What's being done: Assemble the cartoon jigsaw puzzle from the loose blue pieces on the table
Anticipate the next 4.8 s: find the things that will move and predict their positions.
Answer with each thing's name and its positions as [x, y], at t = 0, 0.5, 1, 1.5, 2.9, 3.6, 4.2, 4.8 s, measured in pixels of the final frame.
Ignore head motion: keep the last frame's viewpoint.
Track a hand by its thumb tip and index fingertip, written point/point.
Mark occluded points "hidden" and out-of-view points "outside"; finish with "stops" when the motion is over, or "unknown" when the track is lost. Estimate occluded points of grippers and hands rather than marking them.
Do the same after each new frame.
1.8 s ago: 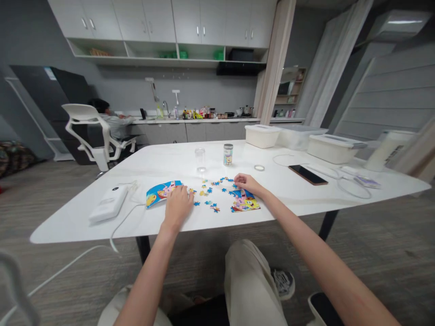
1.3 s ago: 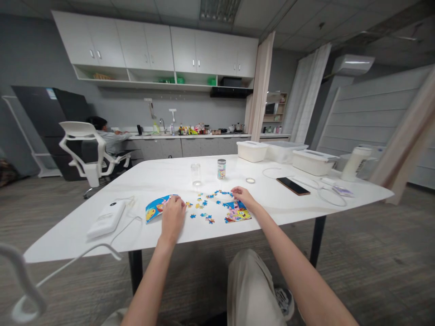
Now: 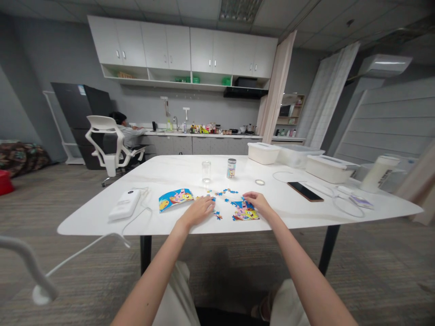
left hand: [214, 206]/[216, 206] [214, 208]/[215, 202] [209, 202]/[209, 196] [213, 206]/[215, 202] stops
right hand: [243, 198]/[243, 197] [225, 206]/[222, 207] [213, 216]/[214, 215] [212, 219]/[213, 210] stops

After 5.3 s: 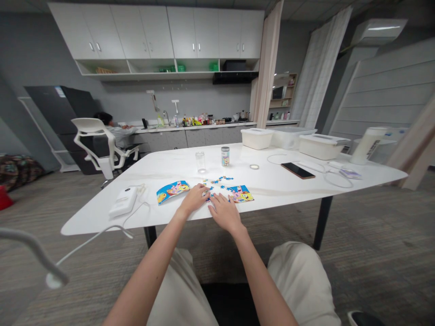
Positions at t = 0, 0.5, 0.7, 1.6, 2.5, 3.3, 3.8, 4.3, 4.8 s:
left hand: [208, 193]/[212, 192] [208, 192]/[209, 192] [208, 193]/[209, 192] [198, 190]/[202, 190] [193, 190]/[199, 185] [199, 188]/[202, 186] [201, 190]/[205, 188] [204, 193]/[207, 192] [203, 194]/[208, 193]

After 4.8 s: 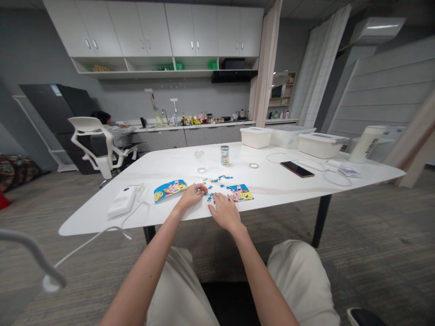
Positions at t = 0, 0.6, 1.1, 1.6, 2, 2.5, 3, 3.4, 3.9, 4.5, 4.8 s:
small blue and red jigsaw piece: hidden hidden [216, 203] [216, 200] [216, 193] [218, 192] [226, 188] [229, 192] stops
left hand: [203, 194]/[207, 193] [205, 194]/[207, 192] [211, 198]/[210, 194] [207, 190]/[205, 191] [205, 189]/[204, 191] [206, 189]/[205, 191] [206, 189]/[204, 191] [206, 189]/[204, 191] [215, 194]/[217, 197] [226, 193]/[226, 192] [226, 193]/[227, 194]
right hand: [210, 205]/[211, 196] [211, 204]/[210, 197] [222, 222]/[214, 214] [217, 203]/[213, 201] [217, 195]/[214, 196] [220, 196]/[216, 195] [226, 189]/[223, 189] [230, 190]/[228, 190] stops

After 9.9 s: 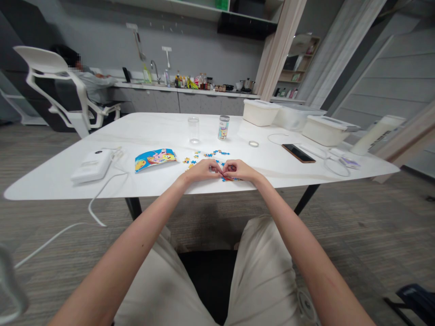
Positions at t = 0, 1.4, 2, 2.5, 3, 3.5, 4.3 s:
left hand: [220, 176]/[222, 175] [184, 149]/[186, 155] [191, 162]/[189, 164] [197, 163]/[198, 164] [197, 164]/[198, 164] [198, 164]/[198, 163] [202, 160]/[205, 161]
right hand: [224, 175]/[224, 175] [244, 153]/[240, 157] [242, 155]/[238, 160] stops

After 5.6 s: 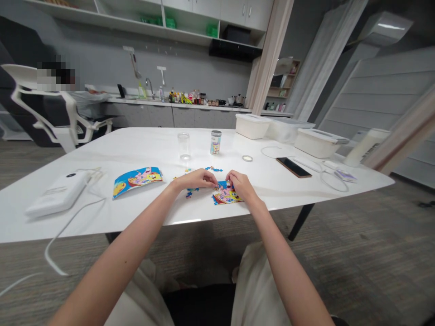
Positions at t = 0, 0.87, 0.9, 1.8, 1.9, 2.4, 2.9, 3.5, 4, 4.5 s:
right hand: [231, 177]/[227, 182] [230, 178]/[226, 183] [230, 178]/[226, 183] [230, 178]/[226, 183] [230, 178]/[226, 183] [229, 178]/[226, 184] [229, 178]/[226, 184] [229, 179]/[225, 184] [223, 189]/[222, 190] [222, 186]/[222, 188]

